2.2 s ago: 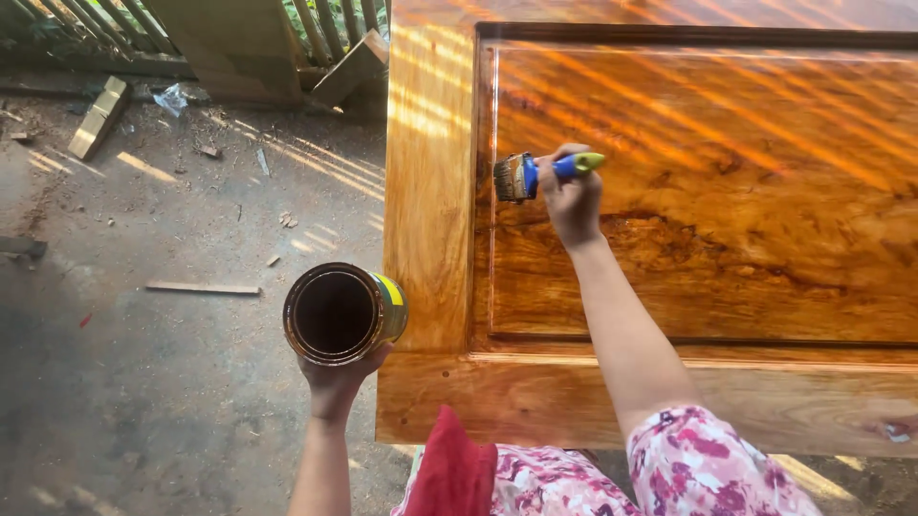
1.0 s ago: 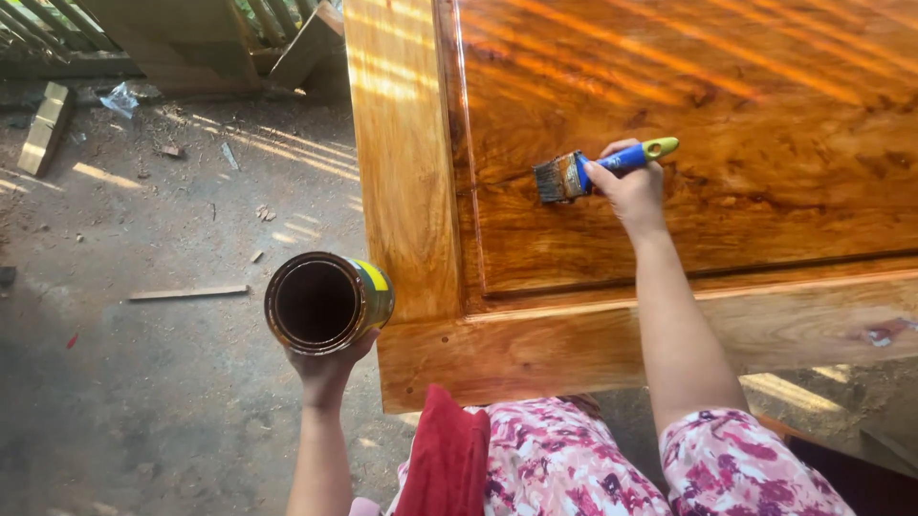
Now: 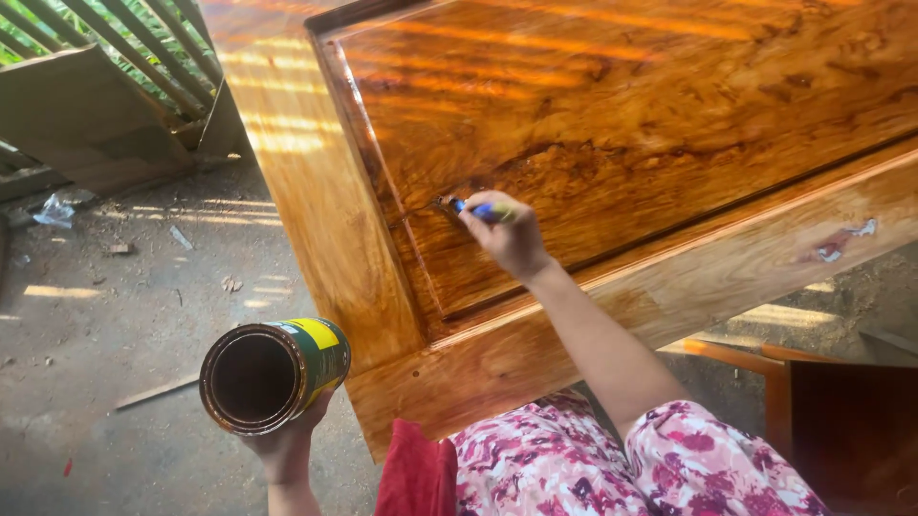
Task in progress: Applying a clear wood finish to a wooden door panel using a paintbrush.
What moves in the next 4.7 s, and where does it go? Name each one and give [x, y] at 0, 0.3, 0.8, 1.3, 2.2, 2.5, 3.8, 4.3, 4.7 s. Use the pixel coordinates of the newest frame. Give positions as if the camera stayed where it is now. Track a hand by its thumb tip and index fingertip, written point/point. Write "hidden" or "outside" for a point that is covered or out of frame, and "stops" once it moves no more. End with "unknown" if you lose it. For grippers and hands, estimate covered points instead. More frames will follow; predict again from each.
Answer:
green and yellow can of wood finish: [274, 374] [268, 386] [304, 352] [327, 325] [437, 341] [545, 339] [558, 349] [558, 349] [565, 358]
blue-handled paintbrush: [470, 209] [665, 127] [499, 224] [717, 182] [663, 355] [730, 445] [722, 459] [747, 448] [712, 440]
left hand: [333, 384]/[254, 346] [332, 393]/[256, 351] [371, 369]/[302, 315] [393, 354]/[344, 292] [490, 400]/[445, 326] [572, 400]/[539, 326] [524, 147]/[550, 128] [523, 366]/[536, 269] [561, 423]/[549, 321]
right hand: [465, 208]/[467, 207] [651, 124]/[658, 125] [491, 225]/[497, 222] [707, 178]/[711, 178] [689, 352]/[677, 345] [749, 451]/[734, 442] [750, 485]/[734, 471] [787, 468]/[768, 458] [745, 452]/[736, 439]

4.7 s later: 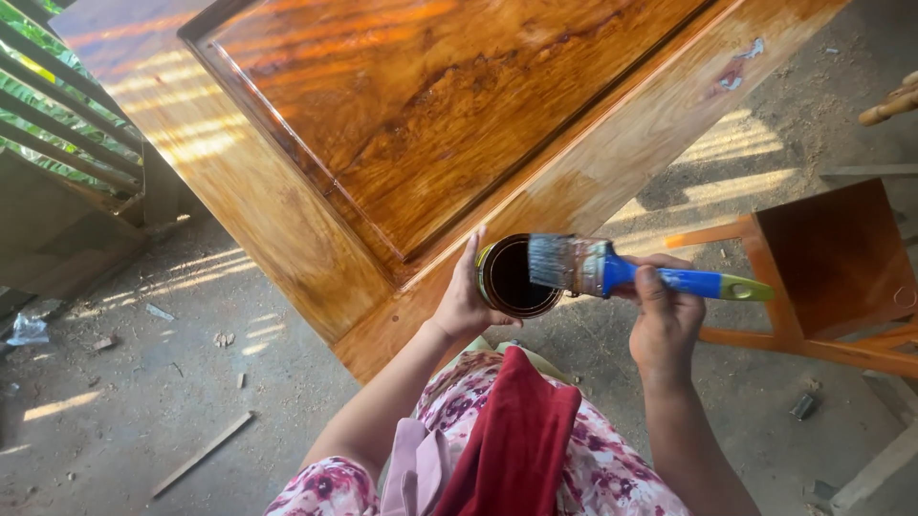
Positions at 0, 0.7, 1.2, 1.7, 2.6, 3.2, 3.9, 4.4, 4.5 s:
green and yellow can of wood finish: [516, 277] [528, 289] [529, 289] [529, 274] [517, 264] [427, 376] [372, 404] [344, 433] [338, 441]
blue-handled paintbrush: [631, 274] [541, 291] [551, 297] [612, 274] [642, 194] [682, 113] [627, 88] [389, 281] [414, 253]
left hand: [519, 326]/[473, 233] [527, 333]/[503, 254] [525, 334]/[495, 256] [529, 326]/[490, 253] [568, 294]/[503, 259] [502, 383]/[415, 377] [440, 419]/[349, 425] [408, 439]/[315, 465] [402, 447]/[310, 469]
right hand: [658, 271]/[651, 265] [538, 302]/[543, 284] [539, 313]/[547, 296] [613, 276]/[625, 265] [667, 180]/[661, 184] [674, 116]/[676, 114] [614, 92]/[622, 93] [387, 298]/[385, 275] [402, 257]/[405, 245]

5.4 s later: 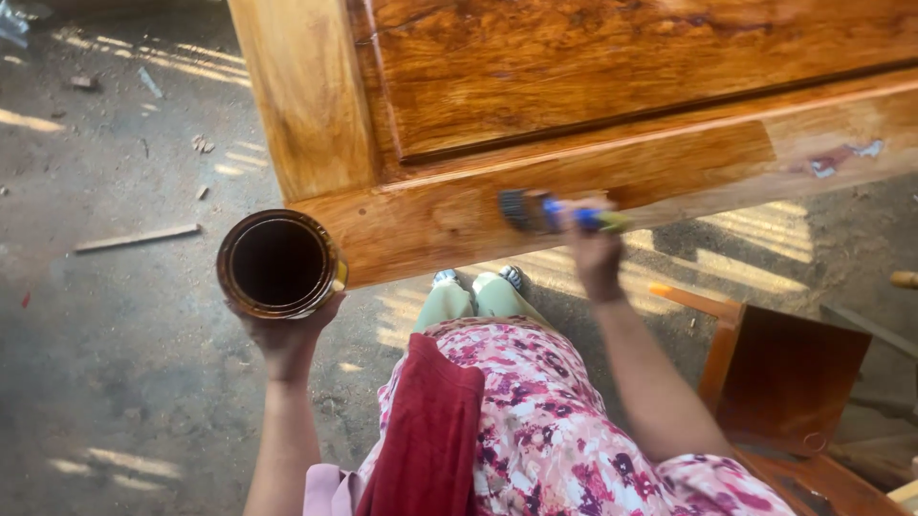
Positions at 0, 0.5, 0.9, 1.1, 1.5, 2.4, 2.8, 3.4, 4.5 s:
green and yellow can of wood finish: [280, 265] [339, 234] [399, 213] [432, 215] [520, 198] [578, 196] [516, 238] [351, 288] [265, 314]
blue-handled paintbrush: [559, 214] [640, 222] [660, 231] [801, 216] [697, 206] [745, 142] [893, 94] [436, 200] [465, 152]
left hand: [346, 297]/[242, 252] [392, 277]/[322, 213] [446, 258]/[376, 192] [478, 255]/[412, 188] [557, 241]/[494, 182] [615, 235]/[554, 182] [554, 273]/[497, 231] [407, 313]/[320, 289] [322, 335]/[223, 323]
right hand: [568, 211]/[575, 210] [632, 233]/[630, 237] [676, 233]/[669, 238] [811, 212]/[809, 222] [700, 209]/[702, 215] [739, 137]/[745, 139] [896, 88]/[894, 90] [430, 209]/[438, 200] [472, 142]/[478, 145]

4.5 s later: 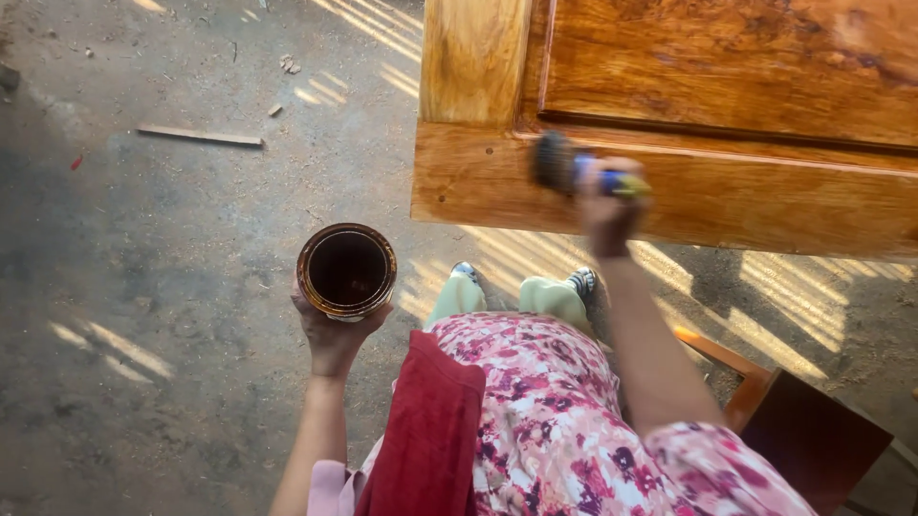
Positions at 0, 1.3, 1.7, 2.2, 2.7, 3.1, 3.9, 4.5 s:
green and yellow can of wood finish: [347, 271] [376, 356] [369, 361] [300, 304] [281, 246] [311, 224] [337, 228] [351, 221]
blue-handled paintbrush: [585, 172] [496, 211] [498, 207] [564, 201] [612, 200] [397, 197] [337, 242] [346, 225]
left hand: [391, 306]/[309, 268] [427, 371]/[339, 366] [426, 376]/[330, 380] [348, 336]/[252, 308] [314, 283]/[232, 231] [327, 267]/[261, 199] [350, 271]/[295, 194] [361, 259]/[309, 183]
right hand: [595, 165]/[601, 170] [492, 208]/[498, 205] [499, 209]/[506, 205] [562, 190]/[574, 190] [619, 188]/[618, 194] [394, 197]/[402, 193] [334, 250]/[336, 235] [339, 240]/[352, 225]

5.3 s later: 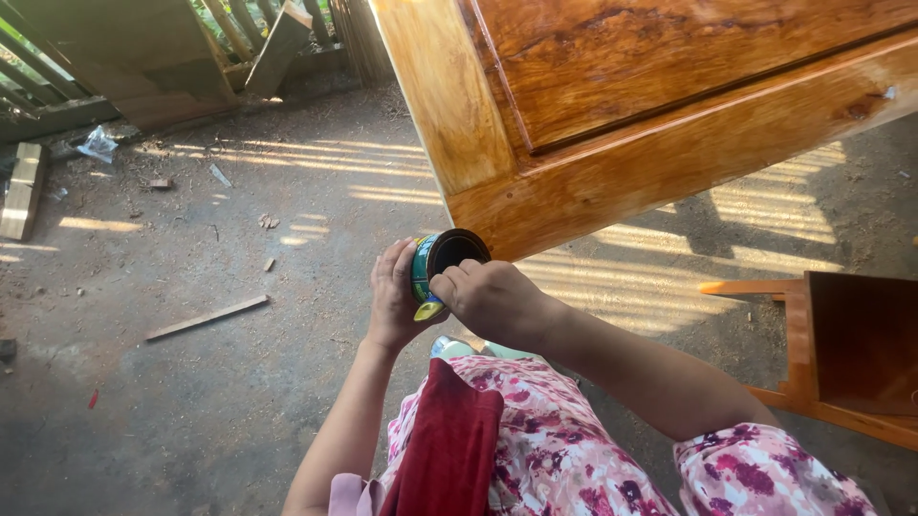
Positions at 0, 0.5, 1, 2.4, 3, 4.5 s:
green and yellow can of wood finish: [449, 264] [451, 265] [434, 262] [358, 302] [344, 303] [342, 299]
blue-handled paintbrush: [435, 298] [482, 260] [561, 257] [492, 247] [508, 207] [503, 262]
left hand: [451, 304]/[413, 245] [448, 301]/[416, 240] [456, 299]/[395, 246] [403, 331]/[325, 300] [387, 329]/[316, 296] [383, 329]/[327, 283]
right hand: [449, 296]/[448, 290] [488, 269]/[493, 258] [589, 237]/[583, 237] [482, 262]/[485, 255] [491, 217]/[497, 216] [495, 266]/[504, 262]

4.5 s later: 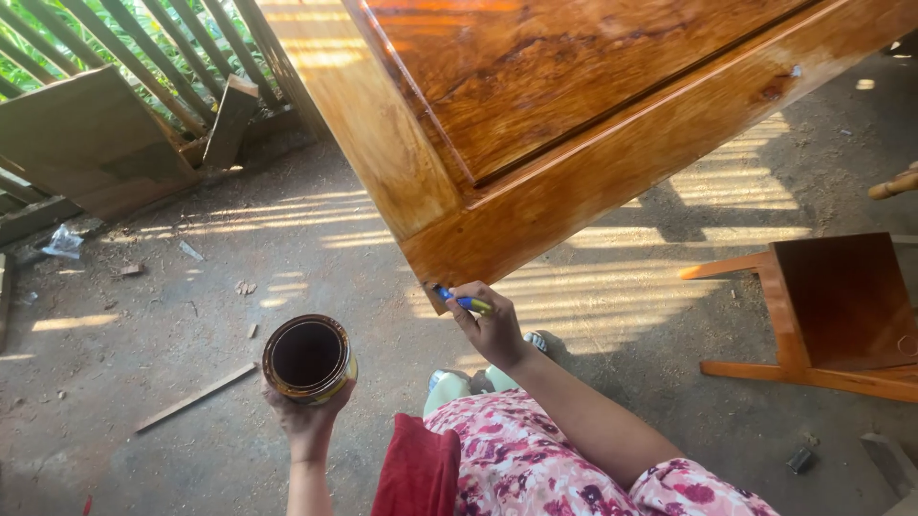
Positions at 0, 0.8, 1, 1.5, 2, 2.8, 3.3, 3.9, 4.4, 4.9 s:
green and yellow can of wood finish: [310, 360] [356, 345] [361, 348] [346, 366] [313, 355] [315, 351] [308, 363] [304, 379] [357, 358] [386, 364]
blue-handled paintbrush: [456, 297] [548, 227] [624, 197] [494, 200] [505, 193] [490, 281] [505, 265] [550, 183] [553, 180] [652, 111]
left hand: [354, 381]/[293, 347] [406, 363]/[334, 336] [411, 362]/[333, 345] [394, 376]/[321, 362] [365, 373]/[292, 346] [357, 376]/[304, 340] [351, 388]/[290, 350] [354, 396]/[272, 370] [409, 375]/[331, 348] [436, 376]/[359, 358]
right hand: [449, 302]/[456, 296] [556, 217]/[556, 217] [632, 187]/[635, 190] [485, 200]/[485, 204] [500, 193]/[506, 193] [495, 272]/[498, 269] [507, 261]/[509, 262] [542, 179]/[547, 183] [559, 164]/[562, 167] [641, 106]/[645, 108]

